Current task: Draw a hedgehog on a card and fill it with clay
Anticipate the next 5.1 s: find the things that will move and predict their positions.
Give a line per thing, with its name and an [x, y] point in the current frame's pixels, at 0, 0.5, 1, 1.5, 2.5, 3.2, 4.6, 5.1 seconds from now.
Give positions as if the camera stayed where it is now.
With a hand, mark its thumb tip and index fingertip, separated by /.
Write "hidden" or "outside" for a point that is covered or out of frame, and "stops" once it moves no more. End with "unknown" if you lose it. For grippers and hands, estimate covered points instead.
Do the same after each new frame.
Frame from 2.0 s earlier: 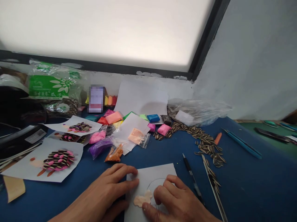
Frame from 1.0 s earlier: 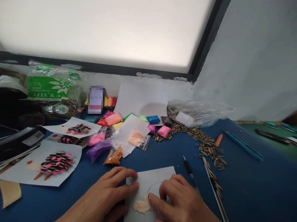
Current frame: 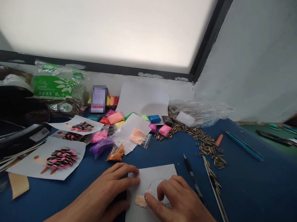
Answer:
left hand: [121, 199]/[144, 183] [119, 202]/[138, 191] [120, 201]/[138, 190] [121, 202]/[139, 191] [130, 212]/[143, 175] [126, 213]/[144, 175] [127, 214]/[145, 178] [127, 214]/[145, 175]
right hand: [157, 214]/[146, 196] [145, 204]/[138, 199] [151, 210]/[142, 199] [154, 192]/[150, 204] [137, 195]/[141, 199] [135, 195]/[140, 194] [140, 200]/[140, 196] [140, 192]/[142, 192]

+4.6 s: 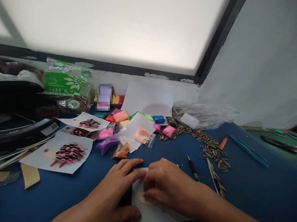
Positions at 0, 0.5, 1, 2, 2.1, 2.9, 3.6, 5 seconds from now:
right hand: [144, 198]/[144, 194] [144, 190]/[146, 190] [155, 188]/[148, 195] [145, 193]/[146, 194] [146, 183]/[140, 182] [142, 196]/[144, 197] [143, 194]/[144, 199] [164, 188]/[164, 200]

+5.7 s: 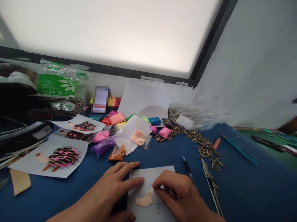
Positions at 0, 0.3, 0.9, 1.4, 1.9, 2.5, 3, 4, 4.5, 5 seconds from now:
right hand: [158, 187]/[153, 193] [154, 186]/[149, 193] [163, 191]/[148, 190] [158, 187]/[150, 191] [157, 191]/[152, 194] [164, 192]/[150, 191] [162, 190]/[149, 192] [145, 198]/[143, 201] [147, 198]/[138, 196] [146, 196]/[141, 202]

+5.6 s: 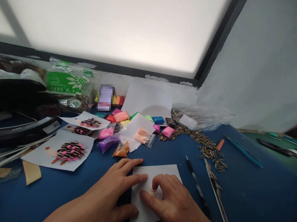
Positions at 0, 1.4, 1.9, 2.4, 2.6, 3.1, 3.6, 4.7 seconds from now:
left hand: [125, 208]/[148, 178] [126, 208]/[147, 177] [131, 181]/[147, 172] [127, 206]/[146, 177] stops
right hand: [151, 193]/[142, 195] [161, 190]/[152, 190] [164, 188]/[160, 198] [162, 202]/[153, 209] [160, 197]/[157, 203] [155, 200]/[153, 206] [155, 195]/[146, 201] [148, 208]/[146, 203]

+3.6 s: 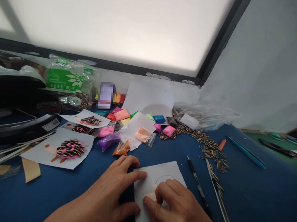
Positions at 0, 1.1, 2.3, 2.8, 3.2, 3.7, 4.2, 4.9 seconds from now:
right hand: [156, 196]/[147, 201] [149, 208]/[146, 202] unknown

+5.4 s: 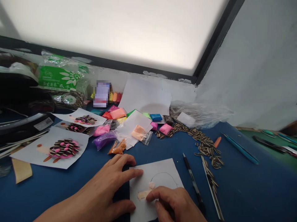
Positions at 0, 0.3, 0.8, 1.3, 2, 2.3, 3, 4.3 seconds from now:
left hand: [127, 201]/[144, 174] [126, 201]/[144, 174] [127, 200]/[144, 174] [125, 200]/[144, 174] [125, 200]/[144, 175] [126, 202]/[145, 176] [126, 201]/[145, 175] [131, 204]/[147, 171]
right hand: [155, 205]/[143, 203] [154, 205]/[140, 203] [156, 203]/[149, 205] [156, 213]/[139, 205] [154, 218]/[139, 210] [157, 213]/[150, 208] [149, 194]/[143, 198] [158, 194]/[147, 199]

